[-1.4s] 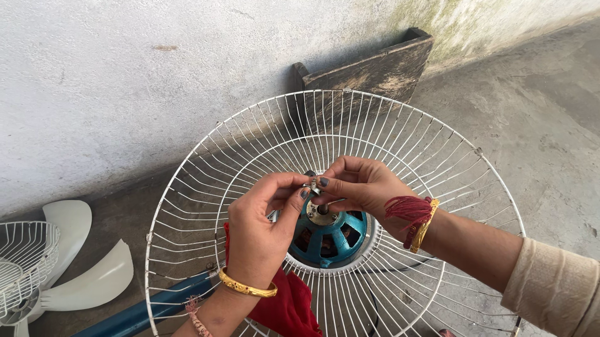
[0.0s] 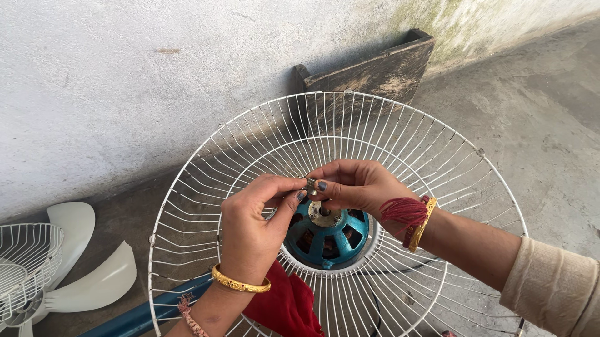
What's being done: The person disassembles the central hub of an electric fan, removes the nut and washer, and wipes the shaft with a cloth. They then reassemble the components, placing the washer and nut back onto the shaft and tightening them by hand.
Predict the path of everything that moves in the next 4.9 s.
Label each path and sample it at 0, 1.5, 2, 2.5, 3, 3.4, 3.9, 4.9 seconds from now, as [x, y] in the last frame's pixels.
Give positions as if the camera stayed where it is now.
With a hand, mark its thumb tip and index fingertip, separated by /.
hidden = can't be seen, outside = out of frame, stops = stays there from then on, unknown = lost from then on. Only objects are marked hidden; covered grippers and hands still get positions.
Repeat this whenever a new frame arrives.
left hand: [298, 194]/[302, 183] [303, 186]/[306, 169] [303, 188]/[302, 178] [306, 188]/[306, 180] [311, 190]/[308, 172] [310, 182]/[303, 178] [307, 182]/[298, 158] [312, 200]/[316, 188]
right hand: [322, 190]/[311, 181] [322, 184]/[313, 180] [323, 183]/[312, 178] [323, 186]/[312, 180] [323, 184]/[312, 180] [322, 185]/[313, 180] [321, 186]/[312, 180] [332, 202]/[322, 185]

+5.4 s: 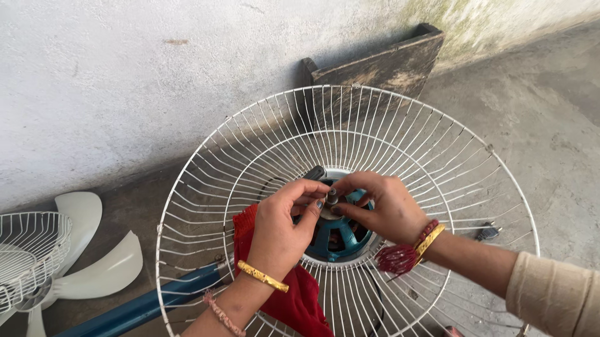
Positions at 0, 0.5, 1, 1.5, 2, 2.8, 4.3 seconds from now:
black-handled screwdriver: [312, 176] [301, 188] [308, 181] [284, 203] [271, 210] [274, 208] [276, 206]
left hand: [321, 202]/[327, 191] [296, 196]/[298, 178] [303, 199]/[318, 161] [270, 198]/[247, 170] [261, 208]/[250, 198] [267, 205]/[257, 199] [252, 203]/[242, 196]
right hand: [338, 209]/[333, 193] [340, 213]/[332, 196] [337, 206]/[325, 181] [336, 213]/[324, 197] [342, 209]/[328, 194] stops

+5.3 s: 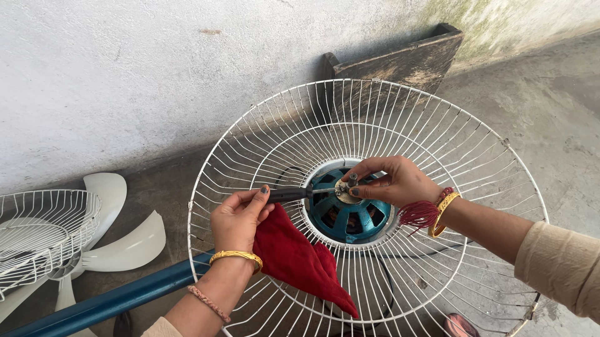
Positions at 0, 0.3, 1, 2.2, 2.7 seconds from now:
black-handled screwdriver: [294, 194] [296, 195] [306, 204] [312, 203] [333, 210]
left hand: [266, 193]/[264, 194] [268, 195]/[266, 193] [296, 206]/[307, 199] [305, 203]/[315, 195] [335, 222]/[341, 203]

